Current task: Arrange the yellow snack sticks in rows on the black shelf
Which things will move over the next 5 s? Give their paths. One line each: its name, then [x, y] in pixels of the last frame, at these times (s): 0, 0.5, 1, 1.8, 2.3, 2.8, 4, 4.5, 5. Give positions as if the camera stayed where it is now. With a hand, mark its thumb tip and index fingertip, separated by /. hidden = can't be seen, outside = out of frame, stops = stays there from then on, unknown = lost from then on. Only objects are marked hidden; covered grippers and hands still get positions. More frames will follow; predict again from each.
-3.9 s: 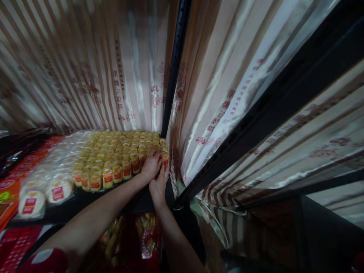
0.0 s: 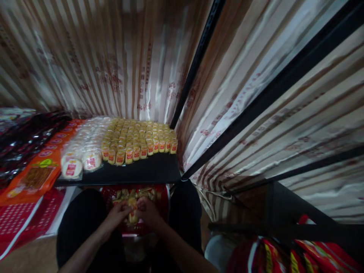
yellow snack stick packet: [133, 204] [149, 177] [163, 152] [167, 148] stops
left hand: [135, 204]/[131, 208] [151, 176]/[148, 170] [162, 152]/[162, 146] [167, 149]/[165, 144] [167, 150]/[168, 148] [165, 151]/[165, 148] unknown
right hand: [136, 213]/[137, 206] [154, 182]/[153, 177] [167, 167]/[166, 156] [169, 163]/[169, 152] stops

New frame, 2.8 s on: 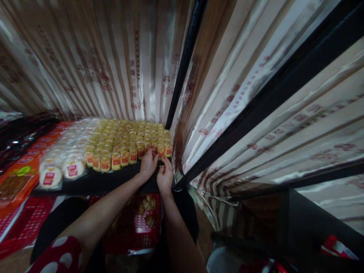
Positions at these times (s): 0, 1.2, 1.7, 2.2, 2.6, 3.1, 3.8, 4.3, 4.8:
yellow snack stick packet: hidden hidden hidden [127, 205] [118, 216] [130, 197] [137, 180] [145, 159] [154, 152]

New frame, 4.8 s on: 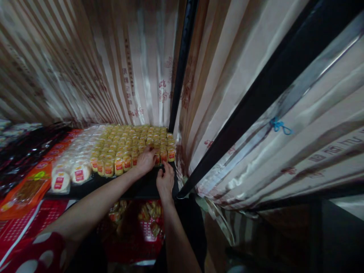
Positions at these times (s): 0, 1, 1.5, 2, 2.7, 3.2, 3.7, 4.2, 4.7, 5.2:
yellow snack stick packet: hidden hidden hidden hidden hidden hidden [115, 226] [119, 220] [124, 200] [136, 178]
left hand: [156, 157]/[159, 151] [156, 158]/[157, 155] [153, 163]/[156, 159] [126, 222]/[129, 220] [132, 217]/[135, 210] [133, 215]/[136, 214] [105, 220]/[110, 218] [103, 243]/[111, 223] [113, 212]/[119, 201] [134, 184]/[135, 180]
right hand: [162, 171]/[162, 161] [160, 172]/[159, 162] [159, 171]/[158, 162] [132, 197]/[129, 198] unknown

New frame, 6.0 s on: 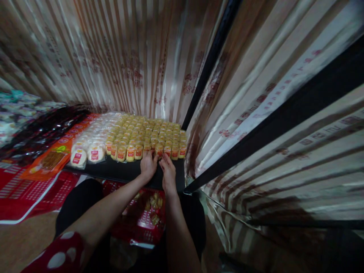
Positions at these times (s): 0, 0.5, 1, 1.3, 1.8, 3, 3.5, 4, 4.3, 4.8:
yellow snack stick packet: hidden hidden hidden hidden hidden hidden hidden hidden [129, 206] [128, 198]
left hand: [157, 155]/[154, 151] [159, 155]/[159, 154] [159, 154]/[160, 153] [160, 154]/[160, 152] [160, 153]/[161, 152] [131, 208]/[132, 206] unknown
right hand: [162, 160]/[164, 153] [164, 160]/[166, 153] [167, 161]/[168, 155] [167, 161]/[169, 155] [167, 162]/[169, 157] [131, 205]/[129, 208] unknown

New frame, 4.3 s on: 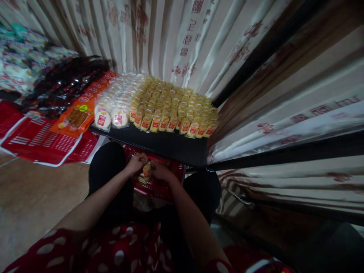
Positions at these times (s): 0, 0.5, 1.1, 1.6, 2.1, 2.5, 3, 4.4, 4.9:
yellow snack stick packet: [147, 170] [152, 167] [175, 127] [192, 132] [213, 131] [213, 133] [211, 132] [209, 135] [209, 135]
left hand: [147, 161]/[148, 161] [155, 161]/[152, 156] [176, 127]/[176, 118] [190, 132]/[190, 123] [213, 132]/[216, 123] [214, 134]/[217, 126] [212, 134]/[215, 126] [158, 166]/[159, 171] [158, 166]/[160, 169]
right hand: [150, 172]/[146, 169] [155, 167]/[154, 155] [184, 140]/[184, 129] [199, 144]/[199, 136] [208, 148]/[212, 141] [204, 147]/[210, 139] unknown

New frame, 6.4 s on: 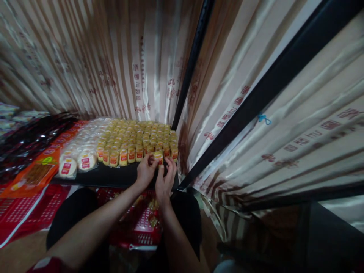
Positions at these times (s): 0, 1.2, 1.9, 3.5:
yellow snack stick packet: [159, 158] [166, 157] [167, 156] [161, 155]
left hand: [157, 160]/[154, 156] [166, 157]/[169, 157] [161, 161]/[164, 160] [139, 219]/[143, 214]
right hand: [164, 167]/[165, 160] [168, 164]/[167, 159] [167, 168]/[166, 164] [139, 218]/[136, 212]

